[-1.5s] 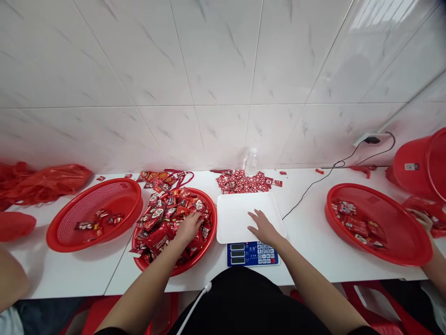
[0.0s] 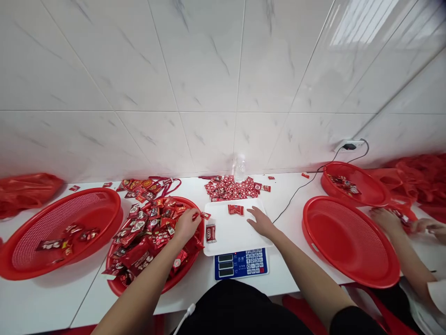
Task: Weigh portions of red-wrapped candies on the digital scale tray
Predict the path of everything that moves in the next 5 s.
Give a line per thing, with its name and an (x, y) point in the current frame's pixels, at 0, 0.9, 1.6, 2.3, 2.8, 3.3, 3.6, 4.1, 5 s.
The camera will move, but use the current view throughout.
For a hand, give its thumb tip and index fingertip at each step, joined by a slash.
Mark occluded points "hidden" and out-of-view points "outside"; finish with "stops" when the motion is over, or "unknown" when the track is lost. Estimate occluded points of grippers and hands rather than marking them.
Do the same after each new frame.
handful of red-wrapped candies: hidden (226, 213) (228, 217) (230, 224) (230, 224) (230, 224) (234, 222) (235, 219) (225, 222)
left hand: (200, 216)/(202, 217) (212, 247)/(221, 227) (225, 234)/(226, 217) (209, 225)/(208, 214) (191, 224)/(196, 218) (222, 227)/(221, 213) (233, 237)/(227, 209) (235, 229)/(233, 209) (228, 216)/(224, 206)

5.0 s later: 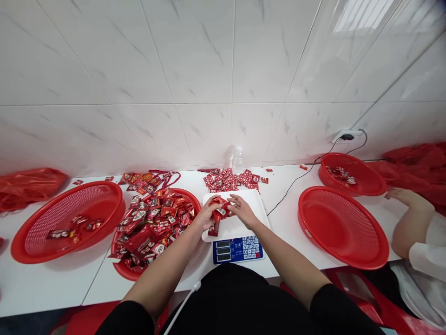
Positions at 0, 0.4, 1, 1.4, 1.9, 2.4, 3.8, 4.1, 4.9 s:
handful of red-wrapped candies: (220, 210) (200, 210) (208, 222) (200, 230) (140, 229) (74, 228) hidden hidden hidden
left hand: (222, 204)/(220, 196) (200, 206)/(201, 198) (208, 216)/(211, 208) (198, 226)/(204, 216) unknown
right hand: (229, 207)/(230, 196) (217, 235)/(208, 230) (226, 213)/(223, 214) (210, 214)/(206, 212) (218, 222)/(213, 222) (229, 224)/(225, 225) (239, 220)/(236, 222) (235, 221)/(232, 223) (244, 220)/(240, 222)

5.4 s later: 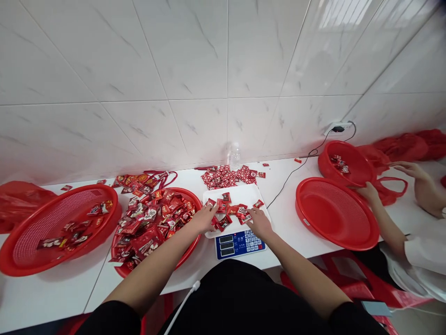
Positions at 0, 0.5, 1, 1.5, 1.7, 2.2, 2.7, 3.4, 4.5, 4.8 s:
handful of red-wrapped candies: (223, 221) (223, 221) (223, 221) (223, 221) (223, 221) (219, 220) (220, 227) (222, 230) (222, 238) (222, 238)
left hand: (215, 230)/(219, 205) (221, 217)/(224, 202) (219, 212)/(218, 202) (214, 207)/(216, 203) (213, 208)/(215, 202) (216, 230)/(217, 217) (218, 214)/(225, 217) (218, 216)/(226, 219) (222, 224)/(226, 227) (221, 225)/(224, 227)
right hand: (248, 221)/(246, 210) (251, 214)/(247, 204) (250, 207)/(246, 202) (239, 221)/(238, 209) (239, 219)/(239, 210) (247, 207)/(245, 206) (213, 240)/(211, 223) (242, 218)/(240, 210) (226, 220)/(221, 211) (233, 214)/(226, 207)

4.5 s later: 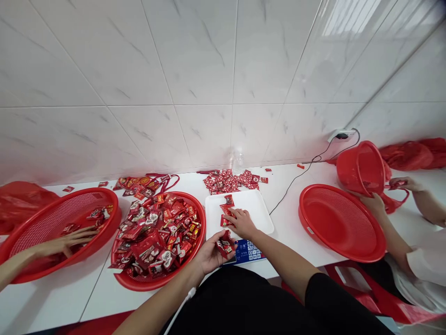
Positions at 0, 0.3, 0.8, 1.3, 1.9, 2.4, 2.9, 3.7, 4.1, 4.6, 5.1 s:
handful of red-wrapped candies: (226, 247) (226, 246) (229, 246) (234, 243) (232, 241) (224, 240) (225, 241) (235, 219) (239, 212) stops
small bunch of red-wrapped candies: (228, 213) (231, 212) (246, 212) (296, 210) (322, 204) stops
red-wrapped candy: hidden hidden hidden (291, 212) (291, 212) (288, 214) (316, 218) stops
red-wrapped candy: (229, 199) (229, 199) (229, 199) (229, 199) (229, 199) (229, 199) (229, 199) (326, 205) (345, 230) stops
left hand: (226, 231)/(230, 235) (225, 232)/(228, 234) (230, 232)/(232, 234) (235, 230)/(237, 233) (234, 229)/(235, 231) (227, 228)/(228, 230) (226, 229)/(228, 230) (233, 209)/(234, 211) (203, 224)/(198, 211) (187, 229)/(190, 223) (215, 215)/(216, 211)
right hand: (229, 226)/(224, 216) (236, 220)/(230, 213) (248, 212)/(247, 207) (298, 208)/(299, 206) (294, 209)/(295, 204) (288, 219)/(285, 214) (251, 203)/(250, 193) (317, 206)/(329, 200) (257, 226)/(253, 216) (243, 230)/(237, 223) (251, 227)/(245, 220)

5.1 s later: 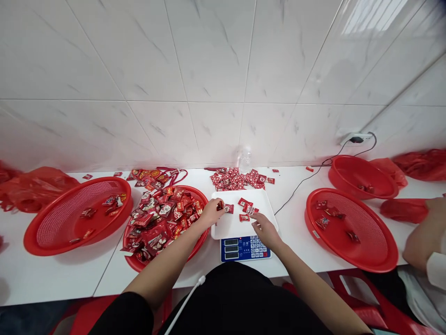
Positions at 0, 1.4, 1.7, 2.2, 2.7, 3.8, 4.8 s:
handful of red-wrapped candies: hidden (241, 207) (241, 207) (237, 206) (234, 206) (217, 224) (215, 224)
left hand: (220, 209)/(222, 206) (234, 228)/(233, 224) (228, 223)/(228, 219) (206, 220)/(204, 212) (213, 225)/(213, 219) (216, 214)/(222, 213) (209, 214)/(217, 214)
right hand: (255, 224)/(249, 217) (240, 231)/(236, 224) (230, 230)/(227, 223) (227, 218)/(232, 201) (234, 212)/(236, 206) (211, 230)/(209, 215) (237, 215)/(233, 208)

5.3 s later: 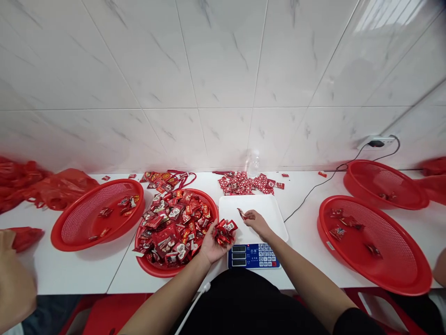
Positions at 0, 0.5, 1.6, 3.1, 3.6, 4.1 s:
handful of red-wrapped candies: (224, 234) (216, 239) (109, 217) stops
red and white wrapped candy: (242, 214) (218, 228) hidden hidden hidden hidden
red-wrapped candy: hidden hidden hidden hidden (194, 200) (270, 217)
left hand: (219, 221)/(227, 223) (212, 225)/(220, 225) (183, 213)/(178, 205) (209, 213)/(206, 201) (199, 206)/(200, 206) (224, 223)/(219, 207)
right hand: (245, 222)/(243, 216) (223, 245)/(218, 229) (250, 235)/(246, 229) (256, 237)/(252, 232) (252, 237)/(248, 230) (252, 234)/(248, 225)

